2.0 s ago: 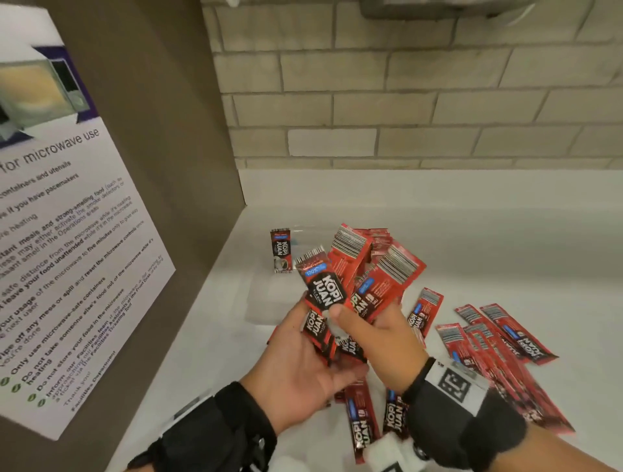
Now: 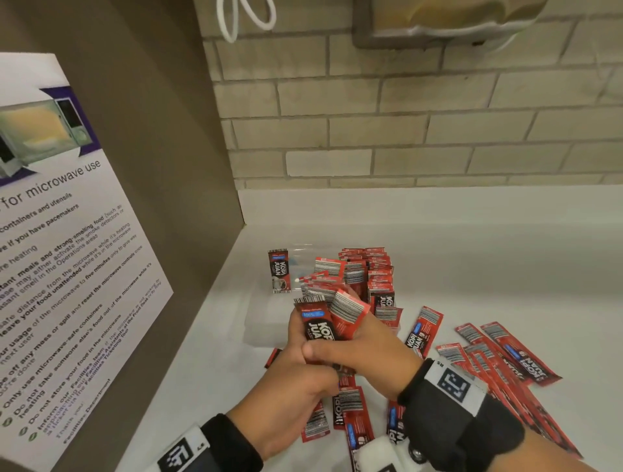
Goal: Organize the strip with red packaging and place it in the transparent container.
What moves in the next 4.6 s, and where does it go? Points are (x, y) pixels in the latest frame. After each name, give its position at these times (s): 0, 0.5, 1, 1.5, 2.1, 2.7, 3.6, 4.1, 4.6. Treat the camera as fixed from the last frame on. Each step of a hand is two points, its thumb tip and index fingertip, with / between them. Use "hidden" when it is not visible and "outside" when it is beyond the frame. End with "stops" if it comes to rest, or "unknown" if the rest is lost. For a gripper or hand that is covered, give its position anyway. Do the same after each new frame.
bunch of red coffee sachets: hidden hidden (319, 305) (329, 265) (338, 285) (355, 304) (359, 307) stops

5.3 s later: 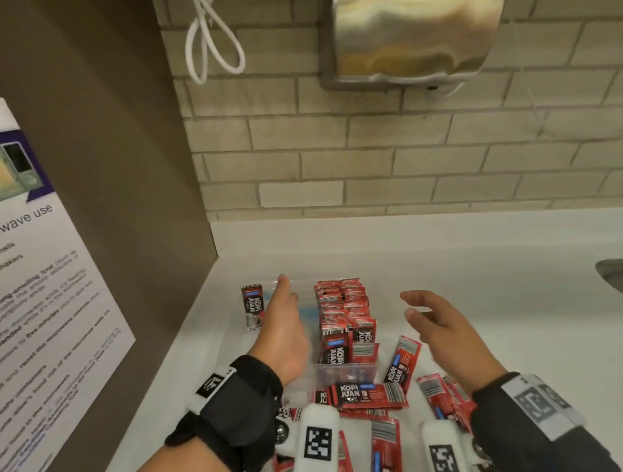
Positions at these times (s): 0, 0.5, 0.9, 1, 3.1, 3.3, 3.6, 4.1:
stack of red coffee sachets: (448, 399) (464, 410) (450, 416) (446, 411) (362, 308) (333, 299) (318, 304) (308, 308)
left hand: (289, 274)/(296, 290) (282, 424)/(284, 419) (303, 460)/(298, 442) (294, 442)/(291, 431) unknown
right hand: (407, 307)/(397, 291) (450, 411)/(468, 369) (444, 406)/(448, 391) (442, 400)/(445, 391) (345, 330)/(344, 274) (319, 312)/(337, 284) (333, 269)/(337, 238) (331, 285)/(329, 272)

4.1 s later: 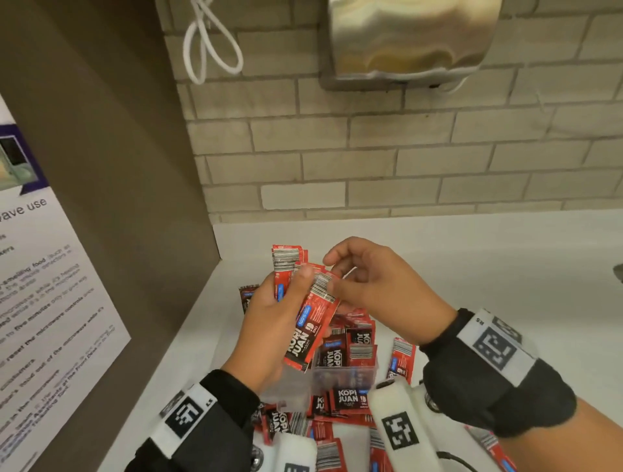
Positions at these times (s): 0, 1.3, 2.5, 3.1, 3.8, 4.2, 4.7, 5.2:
stack of red coffee sachets: (297, 304) (247, 301) (294, 315) (298, 324) (292, 320) (293, 317) (286, 326) (203, 323)
pair of red coffee sachets: hidden (320, 291) (331, 341) (332, 349) (321, 350) (322, 349) hidden hidden
left hand: (310, 269)/(317, 269) (259, 273)/(264, 274) (310, 340)/(310, 320) (315, 350)/(317, 335) (315, 338)/(318, 324) (316, 333)/(319, 319) (309, 334)/(314, 328) (234, 314)/(234, 307)
right hand: (325, 282)/(322, 269) (342, 270)/(334, 257) (326, 315)/(311, 311) (333, 328)/(313, 327) (325, 349)/(315, 342) (331, 327)/(315, 294) (323, 392)/(309, 365) (263, 405)/(272, 355)

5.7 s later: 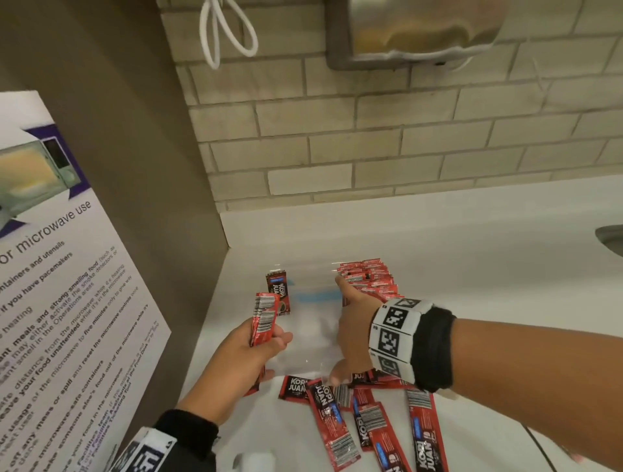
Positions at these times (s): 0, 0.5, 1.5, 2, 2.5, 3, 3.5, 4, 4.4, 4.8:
stack of red coffee sachets: (261, 336) (277, 324) (326, 283) (326, 293) stops
red Kopi Juan sachet: (440, 329) (440, 329) (440, 329) (440, 329) (440, 329) (440, 329) (429, 338) (438, 389) (503, 383) outside
red Kopi Juan sachet: (332, 423) (332, 423) (332, 423) (332, 423) (332, 423) (332, 423) (332, 423) (335, 441) (327, 449) (323, 441)
red Kopi Juan sachet: (307, 390) (307, 390) (307, 390) (307, 390) (307, 390) (307, 390) (307, 390) (307, 390) (307, 390) (325, 403)
left hand: (282, 335)/(284, 333) (269, 283)/(300, 321) (317, 291)/(315, 279) (319, 291)/(317, 293) (332, 295)/(330, 307) (339, 296)/(329, 303) (305, 327)/(318, 324) (313, 426)/(354, 413) (322, 443)/(327, 432) (327, 413)/(333, 392)
right hand: (332, 379)/(357, 344) (286, 300)/(257, 267) (405, 269)/(409, 260) (402, 297)/(401, 298) (408, 306)/(401, 311) (410, 303)/(402, 309) (433, 364)/(415, 338) (436, 377)/(410, 357) (486, 356)/(484, 350) (594, 471)/(579, 447)

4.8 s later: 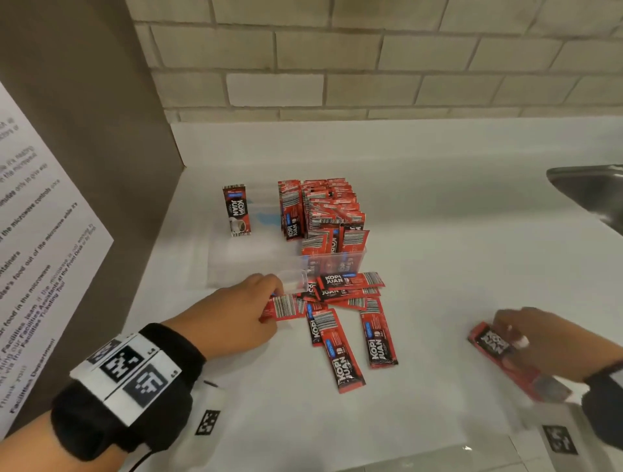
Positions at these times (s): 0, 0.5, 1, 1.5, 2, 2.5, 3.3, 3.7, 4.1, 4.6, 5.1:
red Kopi Juan sachet: (511, 360) (469, 364) (467, 370) (409, 275) hidden hidden hidden hidden hidden hidden hidden
red Kopi Juan sachet: (277, 339) (273, 332) (279, 350) (263, 278) hidden hidden hidden hidden hidden hidden hidden
red Kopi Juan sachet: (280, 308) (270, 300) (264, 333) (266, 272) hidden hidden hidden hidden hidden hidden hidden
red Kopi Juan sachet: (339, 350) (339, 350) (339, 350) (339, 350) (339, 350) (339, 350) (319, 331) hidden hidden hidden hidden
few overlapping red coffee sachets: (348, 286) (348, 286) (348, 286) (348, 286) (348, 286) (341, 284) (321, 299) (315, 253) hidden hidden hidden
red Kopi Juan sachet: (545, 389) (495, 387) (482, 386) (393, 261) hidden hidden hidden hidden hidden hidden hidden
thick bundle of red coffee sachets: hidden hidden hidden hidden (283, 221) (295, 286) (308, 335) (214, 251) (258, 219) (266, 225) (248, 231)
left hand: (282, 315)/(288, 298) (281, 338)/(292, 294) (274, 353)/(268, 322) (261, 291)/(274, 290) (280, 181)/(316, 192) (322, 297)/(324, 281) (315, 339)/(321, 332) (237, 231)/(246, 230) (272, 196)/(281, 193) (273, 207)/(274, 191) (248, 196)/(228, 163)
right hand: (501, 355)/(494, 338) (448, 349)/(438, 325) (445, 352)/(446, 337) (390, 280)/(368, 252) (277, 237)/(278, 201) (373, 288)/(360, 286) (340, 299)/(339, 295) (328, 269)/(333, 276) (269, 227)/(253, 207) (272, 245)/(265, 202) (289, 247)/(272, 222)

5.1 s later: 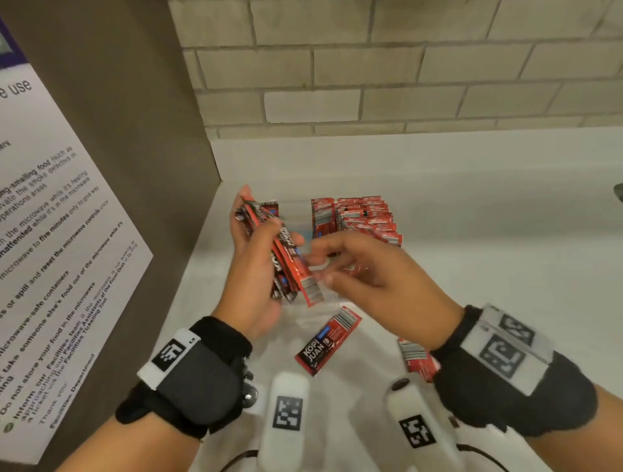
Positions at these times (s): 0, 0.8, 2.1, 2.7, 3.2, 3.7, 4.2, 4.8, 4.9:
red Kopi Juan sachet: (419, 360) (329, 369) hidden hidden hidden hidden hidden hidden hidden
thick bundle of red coffee sachets: (279, 253) (223, 270) (277, 214) (302, 195) (300, 183) (280, 185) (277, 184) (280, 185) (280, 193)
left hand: (281, 217)/(263, 184) (232, 256)/(233, 212) (298, 189)/(266, 140) (330, 192)/(288, 125) (319, 198)/(302, 137) (298, 159)/(276, 120) (297, 165)/(266, 102) (301, 172)/(289, 162) (296, 176)/(285, 164)
right hand: (322, 273)/(305, 246) (350, 362)/(308, 322) (291, 220)/(287, 181) (298, 231)/(294, 198) (295, 224)/(293, 183) (281, 225)/(285, 164) (268, 228)/(288, 161) (284, 227)/(286, 170) (288, 231)/(280, 178)

